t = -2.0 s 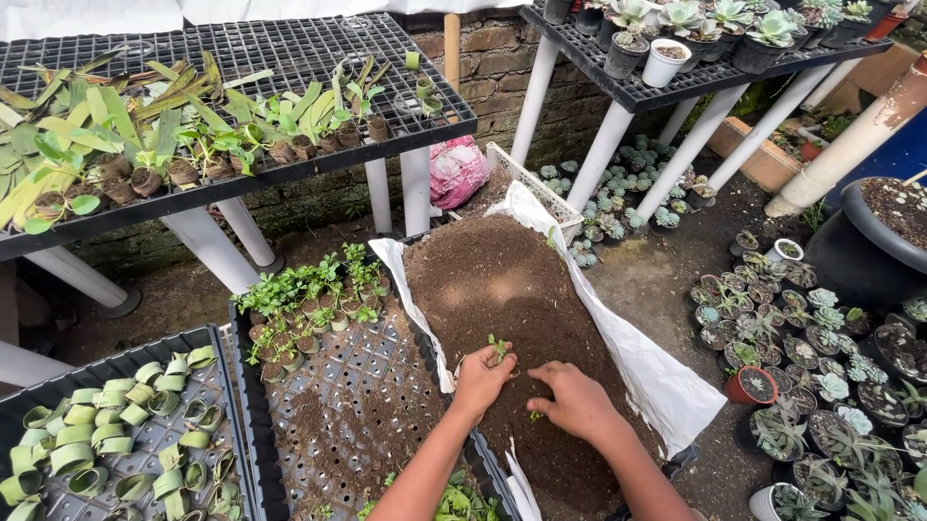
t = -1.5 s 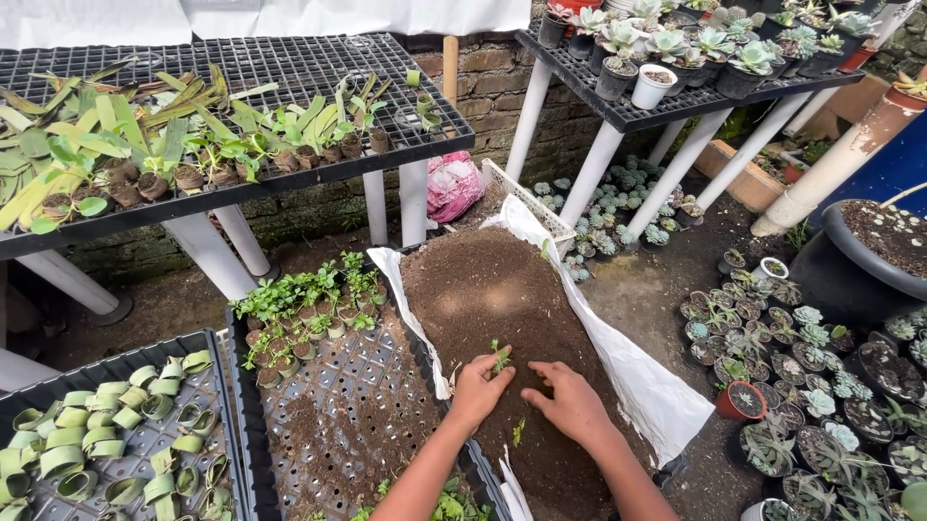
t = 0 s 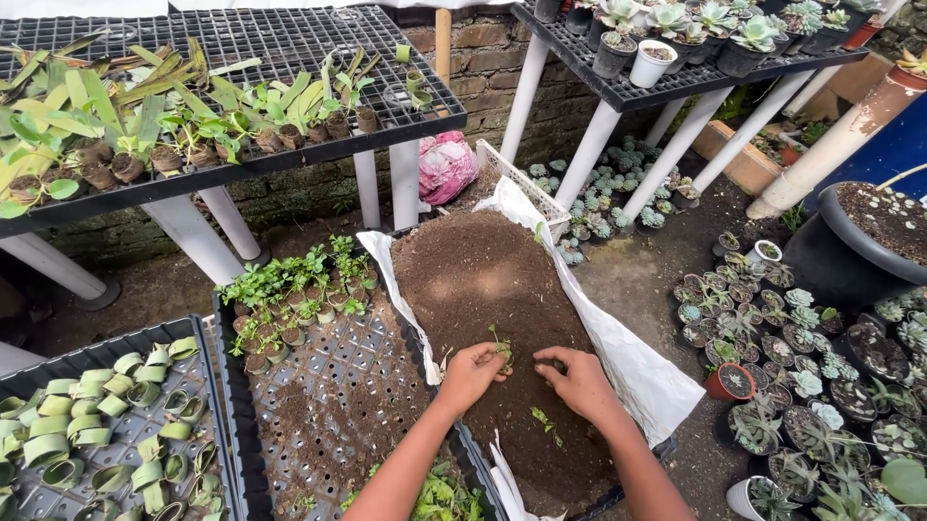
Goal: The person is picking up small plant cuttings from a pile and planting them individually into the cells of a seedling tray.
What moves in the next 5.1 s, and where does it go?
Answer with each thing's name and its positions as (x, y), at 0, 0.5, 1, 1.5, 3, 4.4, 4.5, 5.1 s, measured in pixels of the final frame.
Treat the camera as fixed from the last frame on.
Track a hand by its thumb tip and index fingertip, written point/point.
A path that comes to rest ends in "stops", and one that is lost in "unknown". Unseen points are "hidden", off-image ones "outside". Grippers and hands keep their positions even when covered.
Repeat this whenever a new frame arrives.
seedling in a rolled leaf pot: (501, 359) (502, 359) (503, 362) (503, 368) (437, 378) (488, 349) (440, 342) (324, 330)
left hand: (505, 356)/(510, 352) (505, 355)/(508, 352) (502, 358)/(488, 339) (505, 355)/(490, 338) (431, 375)/(442, 368) (459, 373)/(452, 358) (403, 380)/(409, 369) (320, 410)/(328, 408)
right hand: (542, 370)/(533, 360) (535, 350)/(515, 339) (517, 368)/(511, 355) (521, 375)/(512, 360) (503, 380)/(496, 372) (476, 369)/(482, 345) (431, 363)/(435, 338) (307, 343)/(314, 318)

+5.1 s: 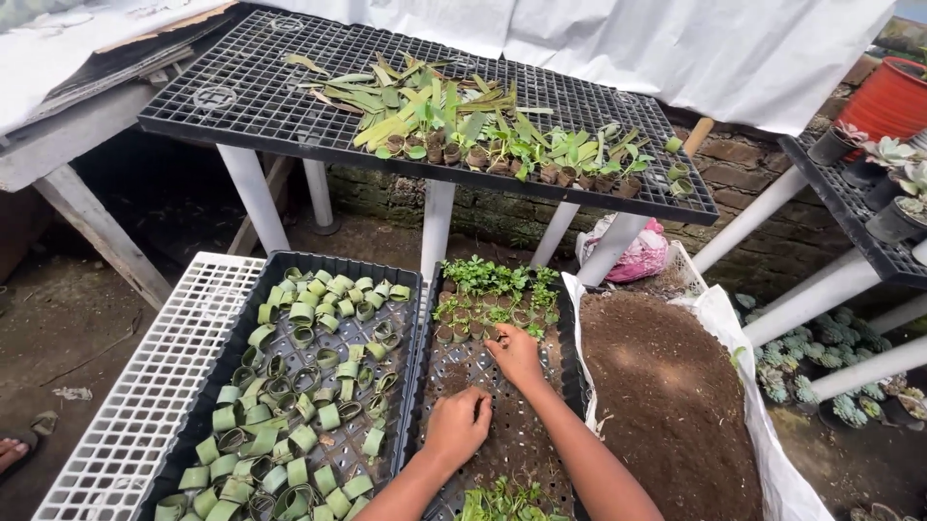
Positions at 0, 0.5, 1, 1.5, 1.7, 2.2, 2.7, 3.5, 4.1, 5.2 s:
rolled green leaf ring pot: hidden hidden hidden hidden hidden (373, 305) (413, 329) (617, 431) (645, 449) (638, 448)
left hand: (486, 401)/(490, 404) (423, 366)/(431, 352) (386, 371)/(396, 360) (382, 313)/(381, 290) (381, 316)/(370, 292) (388, 311)/(373, 306) (434, 333)/(413, 322) (617, 454)/(605, 455) (641, 465)/(631, 460) (640, 466)/(626, 435)
right hand: (484, 341)/(496, 324) (613, 371)/(606, 352) (640, 428)/(657, 417) (639, 418)/(657, 421) (639, 419)/(657, 421) (673, 433)/(677, 412) (631, 476)/(629, 448) (642, 484)/(641, 463) (588, 360)/(594, 355) (716, 410)/(688, 416)

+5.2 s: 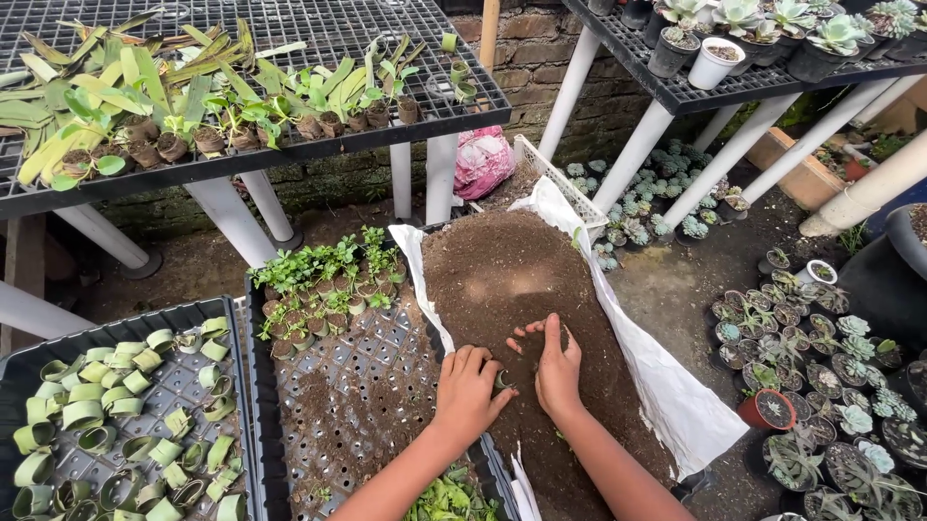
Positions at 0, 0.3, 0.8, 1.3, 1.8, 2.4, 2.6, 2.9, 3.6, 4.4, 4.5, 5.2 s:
small thin-stemmed plant cutting: hidden hidden hidden hidden (419, 459) (414, 440) (414, 439) (398, 444) (409, 438) (431, 409) (432, 406) (516, 371)
left hand: (514, 391)/(494, 367) (514, 397)/(501, 366) (489, 397)/(482, 380) (407, 459)/(407, 458) (404, 458)/(407, 461) (412, 459)/(416, 448) (412, 457)/(417, 455) (406, 450)/(408, 453) (401, 443)/(403, 453) (410, 441)/(417, 439) (410, 440)/(417, 438) (426, 439)/(422, 434)
right hand: (554, 315)/(535, 330) (531, 345)/(524, 332) (516, 394)/(508, 373) (434, 458)/(430, 433) (425, 451)/(422, 437) (422, 426)/(422, 416) (422, 426)/(420, 415) (411, 450)/(395, 442) (410, 440)/(410, 443) (420, 407)/(419, 412) (423, 405)/(421, 410) (494, 368)/(490, 366)

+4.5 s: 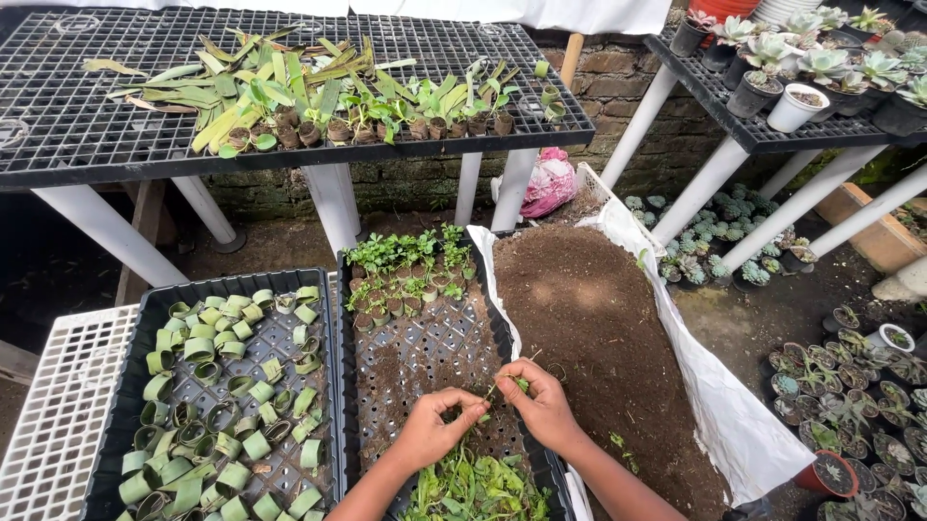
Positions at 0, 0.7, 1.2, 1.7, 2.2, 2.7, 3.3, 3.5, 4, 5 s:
small thin-stemmed plant cutting: (507, 382) (584, 366) (579, 368) (578, 373) (571, 376) (567, 368) stops
left hand: (485, 409)/(489, 410) (495, 414)/(487, 412) (550, 382)/(545, 366) (559, 382)/(554, 362) (558, 374)/(560, 364) (560, 361)/(556, 359) (551, 358)/(551, 358) (554, 359)/(554, 360) (559, 363)/(561, 363) (551, 369)/(552, 374)
right hand: (499, 380)/(495, 385) (564, 359)/(559, 358) (568, 365)/(564, 363) (566, 371)/(563, 368) (562, 373)/(560, 375) (564, 374)/(556, 359) (561, 376)/(557, 380) (564, 379)/(569, 388) (585, 366)/(575, 356) (581, 407)/(588, 374)

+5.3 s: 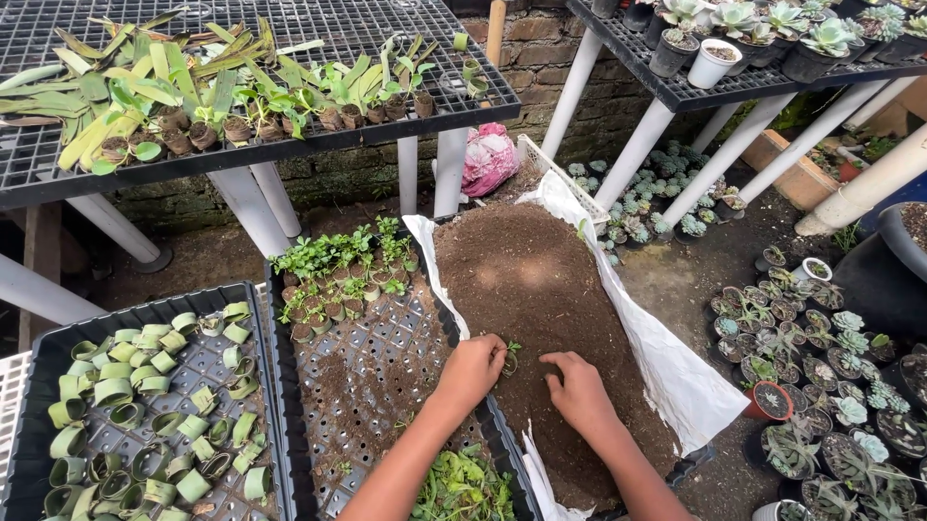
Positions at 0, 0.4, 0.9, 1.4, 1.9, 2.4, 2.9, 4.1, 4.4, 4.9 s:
small thin-stemmed plant cutting: (511, 352) (514, 350) (513, 353) (510, 352) (511, 348) (513, 359) (505, 350) (508, 350) (509, 351) (524, 373)
left hand: (501, 354)/(501, 360) (506, 353)/(505, 356) (506, 352)/(503, 359) (500, 353)/(501, 358) (502, 356)/(503, 354) (506, 362)/(506, 363) (503, 362)/(504, 361) (510, 362)/(505, 373) (511, 366)/(492, 372) (518, 373)/(520, 359)
right hand: (549, 377)/(541, 360) (532, 358)/(523, 345) (530, 356)/(519, 342) (528, 363)/(509, 345) (507, 382)/(507, 362) (531, 378)/(525, 363) (556, 361)/(543, 335) (520, 376)/(523, 341) (520, 385)/(522, 356) (540, 392)/(539, 375)

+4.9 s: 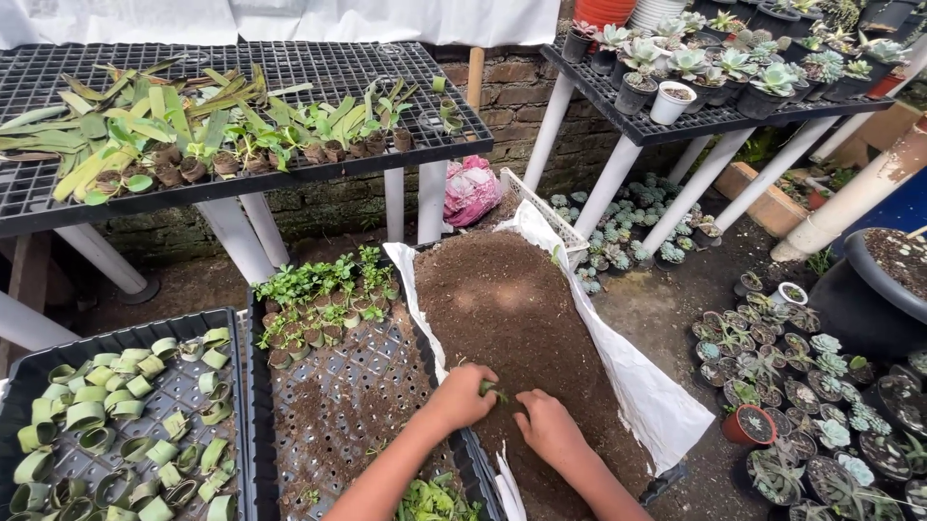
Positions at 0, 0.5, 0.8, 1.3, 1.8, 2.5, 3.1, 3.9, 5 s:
rolled green leaf ring pot: (488, 388) (499, 373) (498, 371) (511, 381) (517, 391) (514, 389) (501, 379) (501, 375) (499, 384)
small thin-stemmed plant cutting: (500, 394) (509, 379) (512, 378) (524, 398) (524, 409) (525, 406) (508, 385) (502, 361) (498, 369)
left hand: (493, 393)/(496, 380) (501, 377)/(512, 374) (508, 383)/(509, 369) (515, 394)/(507, 357) (517, 404)/(507, 367) (513, 403)/(511, 374) (508, 386)/(509, 366) (509, 383)/(511, 368) (497, 370)/(502, 357)
right hand: (518, 413)/(517, 396) (517, 383)/(506, 366) (531, 397)/(532, 369) (534, 400)/(528, 375) (538, 376)/(532, 369) (531, 378)/(524, 374) (535, 378)/(530, 372) (519, 386)/(514, 378) (538, 373)/(515, 345)

